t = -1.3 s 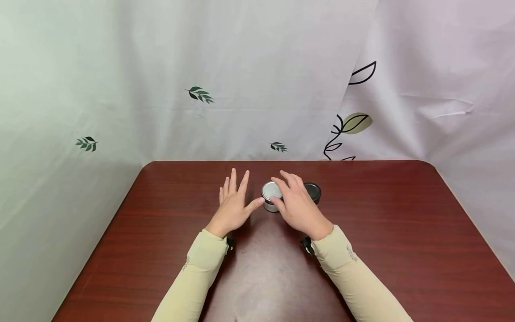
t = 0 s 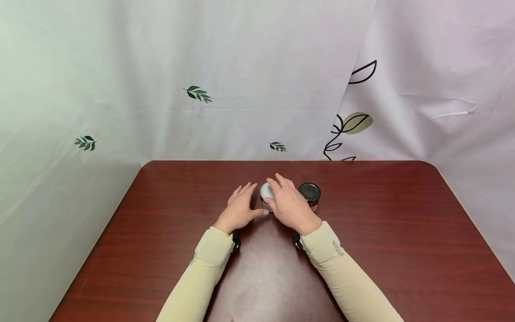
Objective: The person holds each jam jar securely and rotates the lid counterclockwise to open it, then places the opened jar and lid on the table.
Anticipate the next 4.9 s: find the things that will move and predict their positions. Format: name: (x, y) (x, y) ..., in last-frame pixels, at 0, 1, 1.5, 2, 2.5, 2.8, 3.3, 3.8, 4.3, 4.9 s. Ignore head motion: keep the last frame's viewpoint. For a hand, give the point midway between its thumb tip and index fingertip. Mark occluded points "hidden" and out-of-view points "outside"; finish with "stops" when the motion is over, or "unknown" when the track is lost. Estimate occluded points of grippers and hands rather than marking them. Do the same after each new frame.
small glass jar of dark jam: (268, 202) (266, 200) (264, 200) (263, 199) (261, 196) (262, 195) (261, 193) stops
left hand: (258, 199) (262, 200) (262, 199) (261, 196) (261, 193) (263, 192) (261, 190) stops

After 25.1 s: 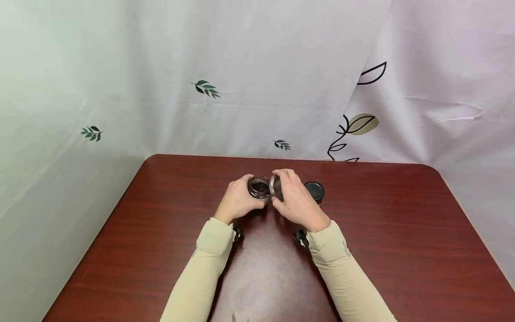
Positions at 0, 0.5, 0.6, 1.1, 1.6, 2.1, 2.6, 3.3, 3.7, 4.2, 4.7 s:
silver metal jar lid: (276, 186) (276, 185) (277, 185) (278, 185) (278, 185) (279, 187) (279, 188) (277, 191) (276, 192) (276, 194) (276, 196)

